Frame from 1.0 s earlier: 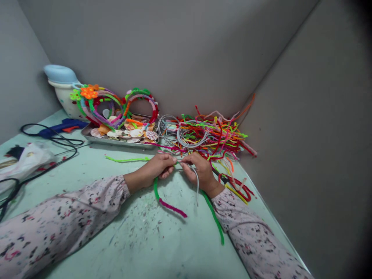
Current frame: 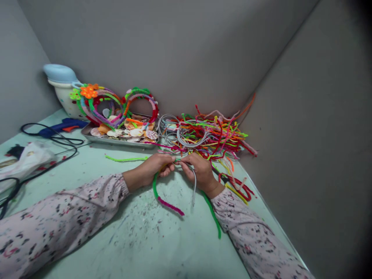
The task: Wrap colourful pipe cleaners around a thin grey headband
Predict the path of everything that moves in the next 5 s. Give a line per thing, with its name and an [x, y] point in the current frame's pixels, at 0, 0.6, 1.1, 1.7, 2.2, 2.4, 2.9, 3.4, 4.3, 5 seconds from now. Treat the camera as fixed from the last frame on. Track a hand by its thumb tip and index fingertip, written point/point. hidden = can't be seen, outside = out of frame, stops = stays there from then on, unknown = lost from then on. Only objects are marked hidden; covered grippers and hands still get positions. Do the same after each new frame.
long green pipe cleaner: [205, 195] [204, 194] [204, 194] [204, 194] [206, 197] [206, 197] [207, 198] [208, 198] [205, 157] [205, 158]

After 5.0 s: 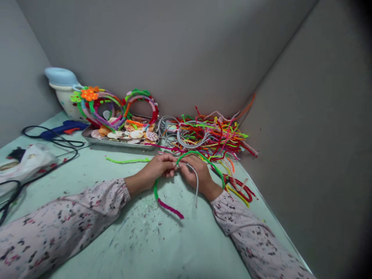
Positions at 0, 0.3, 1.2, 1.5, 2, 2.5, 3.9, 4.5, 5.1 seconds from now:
long green pipe cleaner: [206, 160] [206, 160] [207, 170] [213, 175] [213, 173] [211, 181] [215, 184] [215, 186] [221, 181]

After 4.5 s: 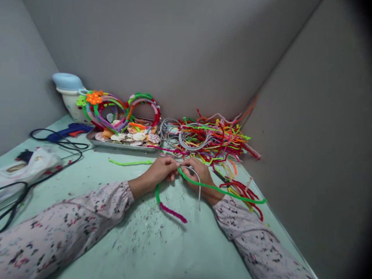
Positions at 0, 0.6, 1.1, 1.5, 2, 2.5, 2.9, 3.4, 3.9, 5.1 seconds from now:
long green pipe cleaner: [217, 189] [223, 185] [223, 184] [223, 186] [225, 191] [215, 199] [208, 199] [209, 202] [206, 204] [209, 202]

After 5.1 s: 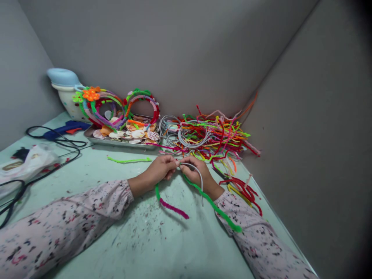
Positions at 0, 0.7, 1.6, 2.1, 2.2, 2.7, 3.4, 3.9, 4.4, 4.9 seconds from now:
long green pipe cleaner: [209, 198] [209, 204] [209, 205] [209, 203] [209, 203] [209, 203] [208, 200] [205, 196] [207, 185] [188, 160]
right hand: [182, 167]/[180, 164] [181, 167]/[178, 161] [183, 167]/[178, 163] [183, 167]/[178, 163] [184, 167]/[178, 164] [184, 167]/[178, 164] [184, 165]/[181, 162] [182, 166]/[181, 162] [192, 160]/[189, 158] [190, 153]/[187, 163]

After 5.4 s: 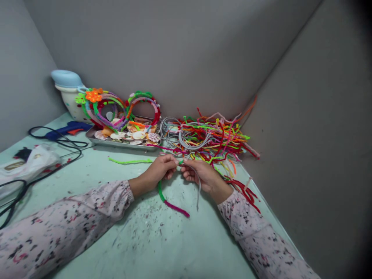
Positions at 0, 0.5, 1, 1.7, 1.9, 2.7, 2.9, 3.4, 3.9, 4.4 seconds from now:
long green pipe cleaner: [192, 159] [213, 169] [212, 162] [212, 160] [215, 158] [217, 158] [217, 161] [217, 175] [219, 171] [222, 176]

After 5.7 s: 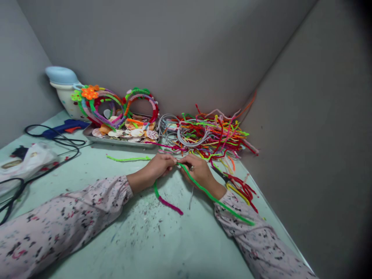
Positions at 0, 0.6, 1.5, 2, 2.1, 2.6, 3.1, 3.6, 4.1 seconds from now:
long green pipe cleaner: [210, 196] [213, 192] [211, 201] [210, 204] [210, 205] [208, 189] [214, 182] [203, 203] [199, 205]
right hand: [183, 165]/[178, 165] [182, 161]/[181, 164] [181, 164]/[180, 165] [181, 165]/[178, 164] [180, 165]/[177, 164] [185, 153]/[182, 156] [180, 157]/[177, 156] [177, 163]/[177, 161] [181, 165]/[178, 163]

